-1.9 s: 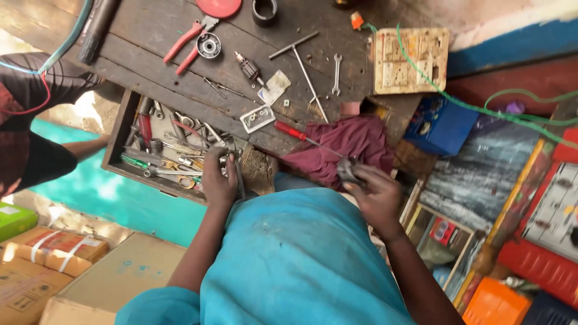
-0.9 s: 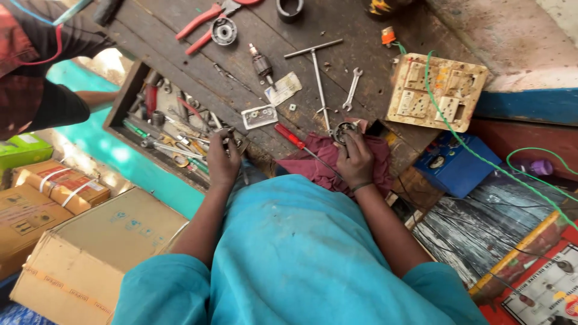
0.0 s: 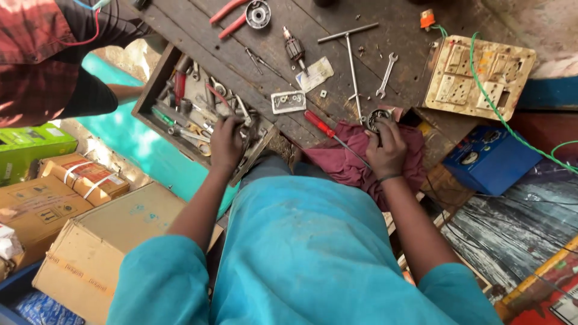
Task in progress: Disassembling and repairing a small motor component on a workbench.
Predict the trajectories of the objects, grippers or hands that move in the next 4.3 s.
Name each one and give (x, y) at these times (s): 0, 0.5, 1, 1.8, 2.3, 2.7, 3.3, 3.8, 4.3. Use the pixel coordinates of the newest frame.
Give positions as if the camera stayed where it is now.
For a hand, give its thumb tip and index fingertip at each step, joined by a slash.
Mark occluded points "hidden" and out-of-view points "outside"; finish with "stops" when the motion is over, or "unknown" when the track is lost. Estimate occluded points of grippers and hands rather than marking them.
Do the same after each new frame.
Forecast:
dark metal pliers: hidden hidden hidden hidden hidden hidden (240, 132) (261, 147) (361, 79)
left hand: (244, 128)/(241, 120) (246, 121)/(239, 109) (234, 122)/(227, 118) (258, 107)/(251, 107) (243, 125)/(242, 132) (250, 116)/(249, 115) (235, 144)/(229, 139) (260, 132)/(262, 142) (365, 77)/(358, 55)

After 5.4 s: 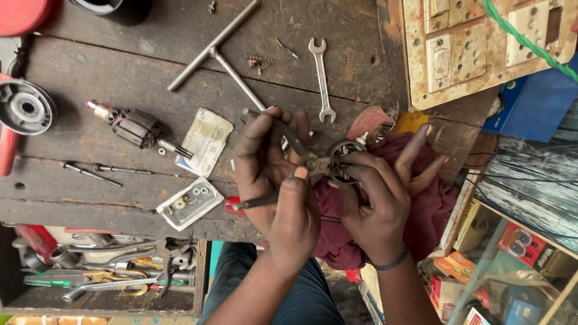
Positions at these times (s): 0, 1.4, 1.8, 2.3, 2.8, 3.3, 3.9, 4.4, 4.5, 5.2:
round metal motor brush housing: (347, 158) (340, 146) (340, 142) (336, 141) stops
dark metal pliers: (305, 168) (308, 161) (312, 169) (315, 169) (316, 172) (315, 169) (316, 169) (313, 160) (313, 157) (324, 143)
left hand: (297, 164)/(269, 125) (311, 184)/(252, 127) (316, 195)/(247, 155) (326, 191)/(263, 171) (324, 203)/(261, 205) (323, 205)/(248, 211) (323, 199)/(246, 193) (321, 190)/(247, 153) (321, 184)/(247, 142) (329, 172)/(253, 115)
right hand: (341, 176)/(346, 172) (333, 166)/(338, 159) (335, 164)/(338, 157) (336, 163)/(337, 155) (339, 164)/(338, 155) (340, 167)/(334, 150) (340, 163)/(337, 151) stops

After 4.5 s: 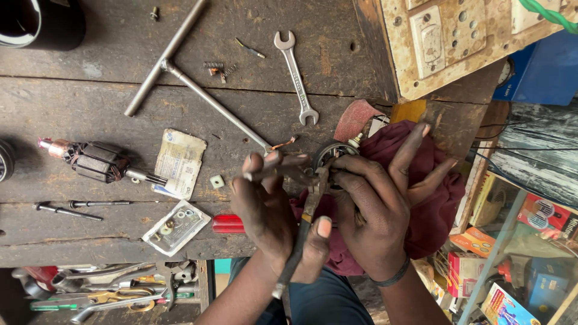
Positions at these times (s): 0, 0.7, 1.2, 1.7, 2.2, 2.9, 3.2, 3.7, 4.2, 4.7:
dark metal pliers: (312, 191) (325, 177) (338, 167) (334, 164) (334, 167) (333, 163) stops
left hand: (321, 218)/(235, 178) (330, 211)/(242, 144) (337, 196)/(266, 139) (328, 191)/(268, 132) (331, 186)/(257, 128) (331, 187)/(268, 122) (332, 187)/(269, 122) (332, 185)/(267, 120) (334, 187)/(268, 129) (333, 183)/(272, 118)

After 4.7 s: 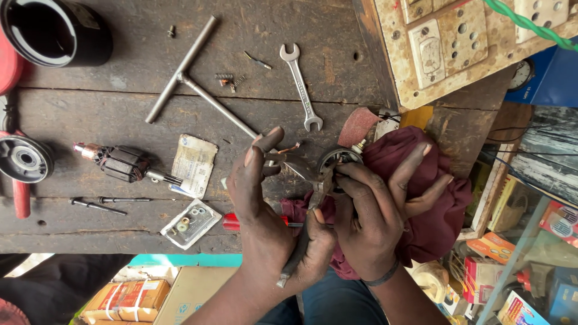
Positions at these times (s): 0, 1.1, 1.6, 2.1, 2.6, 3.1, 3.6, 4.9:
round metal motor brush housing: (340, 168) (335, 177) (340, 186) (345, 196) (350, 205) (350, 199) (341, 198) (363, 201)
dark metal pliers: (317, 190) (315, 198) (318, 253) (305, 268) (324, 223) (326, 221) (322, 220) (268, 256)
motor armature: (124, 163) (124, 163) (62, 146) outside (465, 194) (392, 204) (375, 196) (380, 201)
left hand: (320, 207)/(246, 152) (326, 206)/(255, 149) (338, 230)/(319, 208) (338, 244)/(324, 210) (327, 227)/(267, 168) (332, 227)/(269, 168) (335, 230)/(269, 167) (293, 243)/(250, 203)
right hand: (344, 189)/(340, 181) (363, 205)/(368, 187) (68, 204)/(98, 151) outside (466, 247)/(487, 157) (393, 237)/(395, 183) (378, 225)/(374, 175) (366, 231)/(392, 192)

